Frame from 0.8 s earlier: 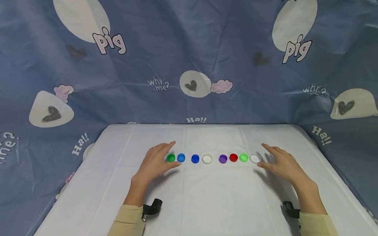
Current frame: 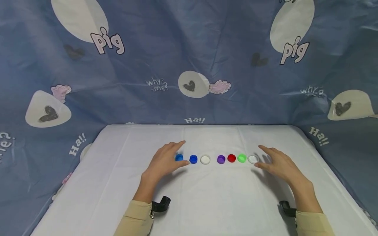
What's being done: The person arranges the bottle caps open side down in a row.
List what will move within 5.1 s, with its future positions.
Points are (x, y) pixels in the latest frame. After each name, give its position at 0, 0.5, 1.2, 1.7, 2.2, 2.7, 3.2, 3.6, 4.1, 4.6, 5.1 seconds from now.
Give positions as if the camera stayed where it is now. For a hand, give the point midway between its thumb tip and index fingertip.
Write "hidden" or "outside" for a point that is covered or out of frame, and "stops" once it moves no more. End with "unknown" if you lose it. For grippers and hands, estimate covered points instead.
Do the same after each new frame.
left hand: (183, 151) (185, 152) (192, 151) (199, 153) (207, 153) (219, 154) (229, 155) (234, 156) (237, 155) (241, 155) (245, 156)

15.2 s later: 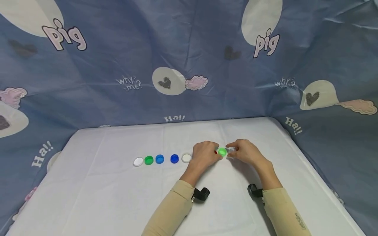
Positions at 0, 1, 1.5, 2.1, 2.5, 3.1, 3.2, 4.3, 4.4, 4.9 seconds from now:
light green bottle cap: (222, 152) (222, 149) (222, 149) (222, 147) (221, 145) (222, 147) stops

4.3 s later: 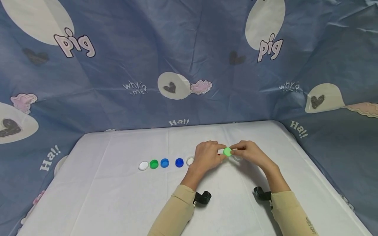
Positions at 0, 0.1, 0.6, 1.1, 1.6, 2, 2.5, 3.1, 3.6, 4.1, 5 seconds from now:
left hand: (223, 152) (223, 151) (223, 152) (224, 152) (223, 155) (224, 157) (224, 159) (222, 157) (218, 156) (212, 157) (213, 156)
right hand: (226, 151) (226, 151) (225, 152) (225, 153) (226, 155) (226, 156) (227, 157) (228, 157) (223, 156) (216, 157) (215, 156)

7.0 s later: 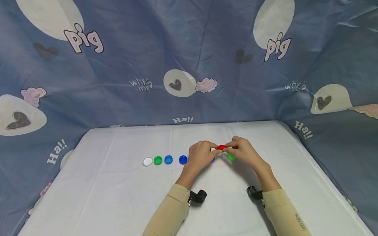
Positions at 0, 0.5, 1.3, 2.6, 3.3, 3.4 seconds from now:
red bottle cap: (221, 147) (223, 150) (224, 149) (223, 151) (221, 157) (221, 157)
left hand: (216, 149) (217, 151) (220, 150) (217, 152) (217, 159) (217, 159)
right hand: (220, 149) (221, 150) (222, 151) (218, 152) (217, 159) (217, 159)

